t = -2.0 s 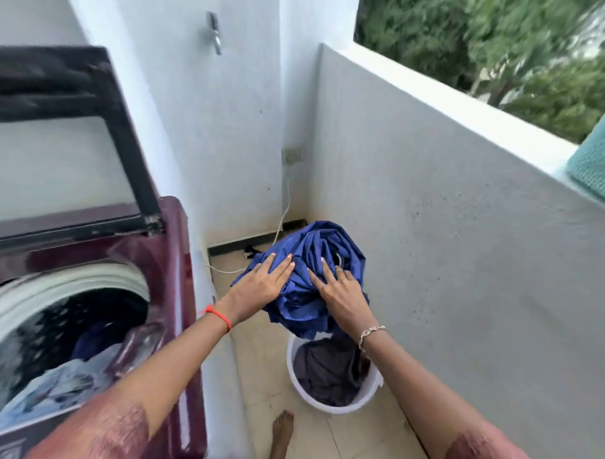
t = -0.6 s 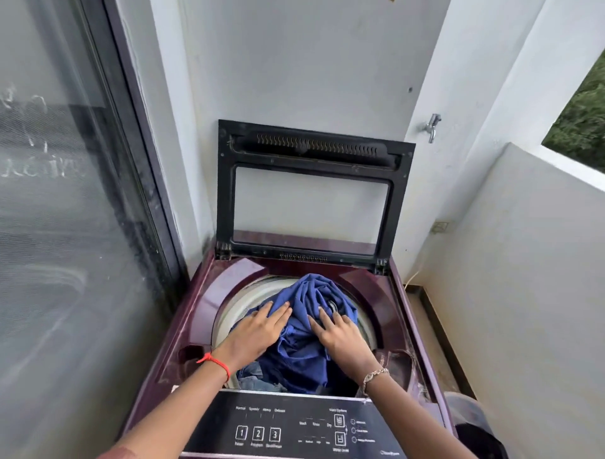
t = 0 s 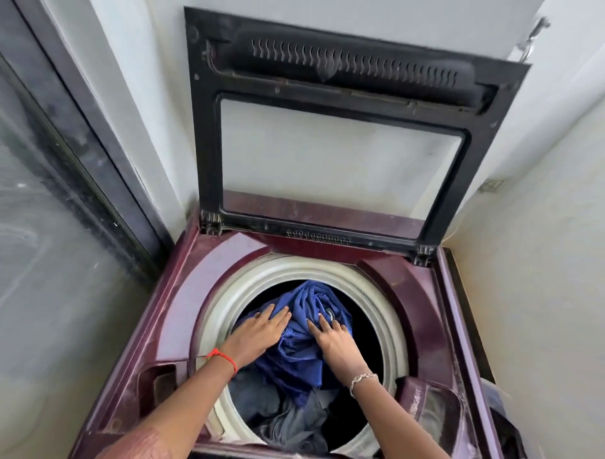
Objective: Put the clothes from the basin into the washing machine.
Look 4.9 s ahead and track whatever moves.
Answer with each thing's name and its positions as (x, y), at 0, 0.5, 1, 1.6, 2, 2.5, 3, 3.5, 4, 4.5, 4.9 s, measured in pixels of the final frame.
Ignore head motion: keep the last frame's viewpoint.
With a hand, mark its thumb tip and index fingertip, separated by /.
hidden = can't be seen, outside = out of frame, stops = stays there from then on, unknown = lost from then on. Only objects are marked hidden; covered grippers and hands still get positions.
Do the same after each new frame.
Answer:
blue garment: (301, 333) (284, 327) (281, 321) stops
dark brown garment: (509, 437) (509, 437) (509, 437) (509, 437) (509, 437) (509, 437) (509, 437) (509, 437) (509, 437) (509, 437) (496, 413)
left hand: (249, 337)/(282, 312) (271, 349)/(280, 308) (293, 349)/(295, 327) (359, 417)/(358, 374) outside/(497, 402) outside outside (595, 458)/(590, 423) (506, 442)/(512, 407) (438, 442)/(454, 414) (429, 434)/(452, 415)
right hand: (327, 336)/(309, 310) (293, 335)/(297, 298) (311, 353)/(316, 323) (372, 409)/(377, 399) (522, 458)/(515, 435) outside outside outside outside/(538, 447) outside/(469, 435) (453, 455)/(458, 423)

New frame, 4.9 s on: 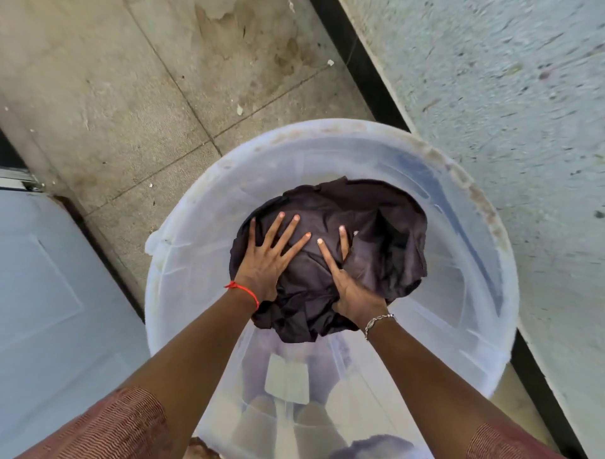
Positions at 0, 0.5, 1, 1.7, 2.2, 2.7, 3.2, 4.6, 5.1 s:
dark brown garment: (326, 254) (316, 253) (331, 322) hidden hidden hidden hidden hidden hidden
left hand: (283, 281)/(307, 226) (283, 263)/(302, 230) (276, 289)/(308, 241) unknown
right hand: (332, 288)/(319, 237) (332, 275)/(318, 263) (368, 299)/(330, 241) unknown

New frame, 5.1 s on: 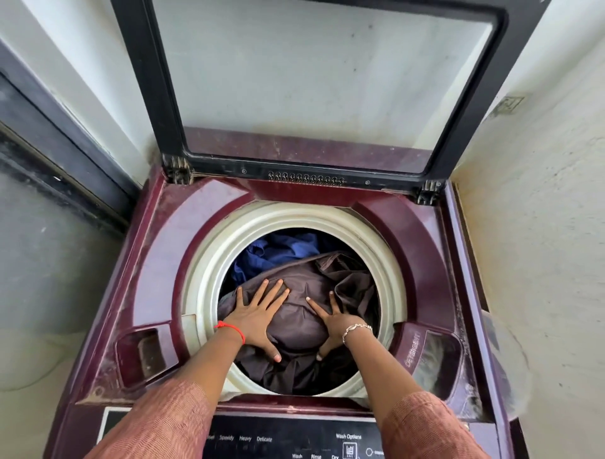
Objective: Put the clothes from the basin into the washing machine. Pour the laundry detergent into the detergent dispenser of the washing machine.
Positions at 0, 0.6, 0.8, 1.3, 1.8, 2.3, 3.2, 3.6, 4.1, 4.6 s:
dark brown garment: (301, 317) (325, 346) stops
left hand: (279, 360)/(287, 288) (291, 314)/(290, 274) (308, 317)/(310, 281) (473, 375)/(475, 341) outside outside unknown
right hand: (321, 358)/(306, 297) (322, 313)/(325, 297) (332, 320)/(336, 305) (526, 387)/(514, 379) outside unknown

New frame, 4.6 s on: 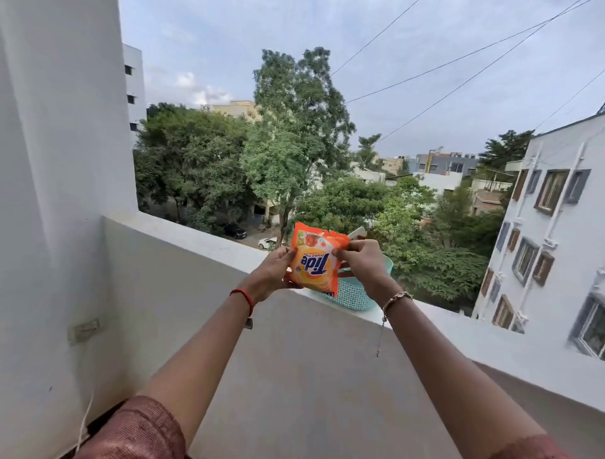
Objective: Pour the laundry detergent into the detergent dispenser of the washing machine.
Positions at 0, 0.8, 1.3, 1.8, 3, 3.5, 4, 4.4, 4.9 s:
orange Tide detergent packet: (317, 259) outside hidden hidden outside outside outside outside outside
metal spoon: (354, 235) outside hidden hidden hidden hidden hidden hidden hidden
left hand: (296, 247)/(304, 257) outside unknown
right hand: (335, 254)/(331, 256) outside unknown

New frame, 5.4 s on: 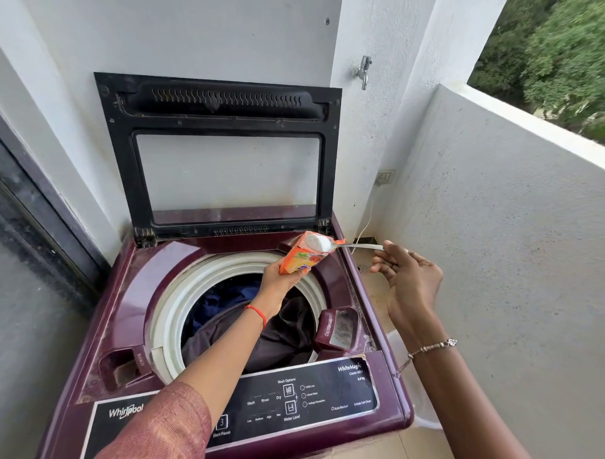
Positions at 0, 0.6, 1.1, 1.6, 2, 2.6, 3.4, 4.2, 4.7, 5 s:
orange Tide detergent packet: (308, 254) (304, 258) (302, 263) (304, 262) (303, 263) (301, 264) (298, 255) (299, 248) (302, 250) (309, 255)
metal spoon: (349, 245) (378, 271) (390, 330) (385, 337) (373, 336) (385, 262) (318, 258) (332, 253) (345, 252) (353, 256)
left hand: (306, 274)/(303, 261) (305, 281)/(302, 269) (302, 287)/(299, 273) (303, 288)/(300, 274) (302, 289)/(299, 274) (299, 288)/(297, 274) (297, 277)/(297, 262) (293, 272)/(294, 260) (298, 275)/(298, 263) (305, 278)/(305, 268)
right hand: (382, 244)/(384, 246) (420, 274)/(419, 277) (423, 335)/(421, 340) (410, 338)/(406, 345) (374, 334)/(375, 344) (412, 258)/(411, 268) (321, 254)/(323, 271) (353, 251)/(359, 251) (377, 250)/(381, 258) (382, 254)/(388, 264)

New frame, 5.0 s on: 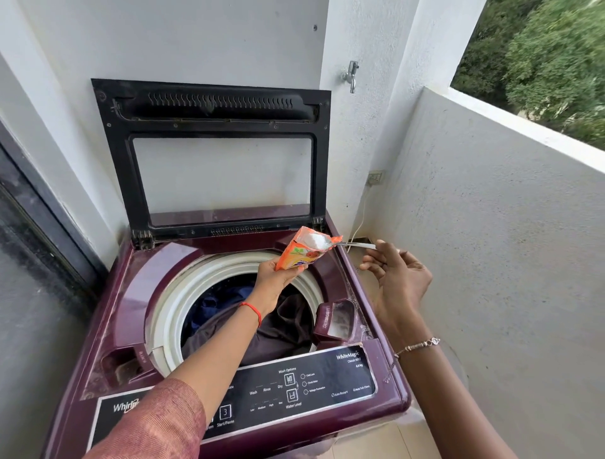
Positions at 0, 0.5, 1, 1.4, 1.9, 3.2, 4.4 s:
orange Tide detergent packet: (305, 249) (309, 248) (306, 248) (298, 251) (293, 256) (297, 256) (283, 245)
metal spoon: (347, 244) (349, 243) (348, 243) (357, 252) (378, 306) (378, 254) (324, 216)
left hand: (302, 271)/(301, 261) (307, 273)/(308, 262) (303, 272)/(303, 262) (298, 274)/(297, 263) (293, 280)/(292, 269) (295, 282)/(295, 271) (283, 272)/(287, 263)
right hand: (374, 242)/(381, 249) (377, 244)/(381, 247) (381, 244)/(382, 247) (391, 258)/(391, 259) (412, 315)/(410, 318) (405, 248)/(405, 257) (296, 252)/(296, 248)

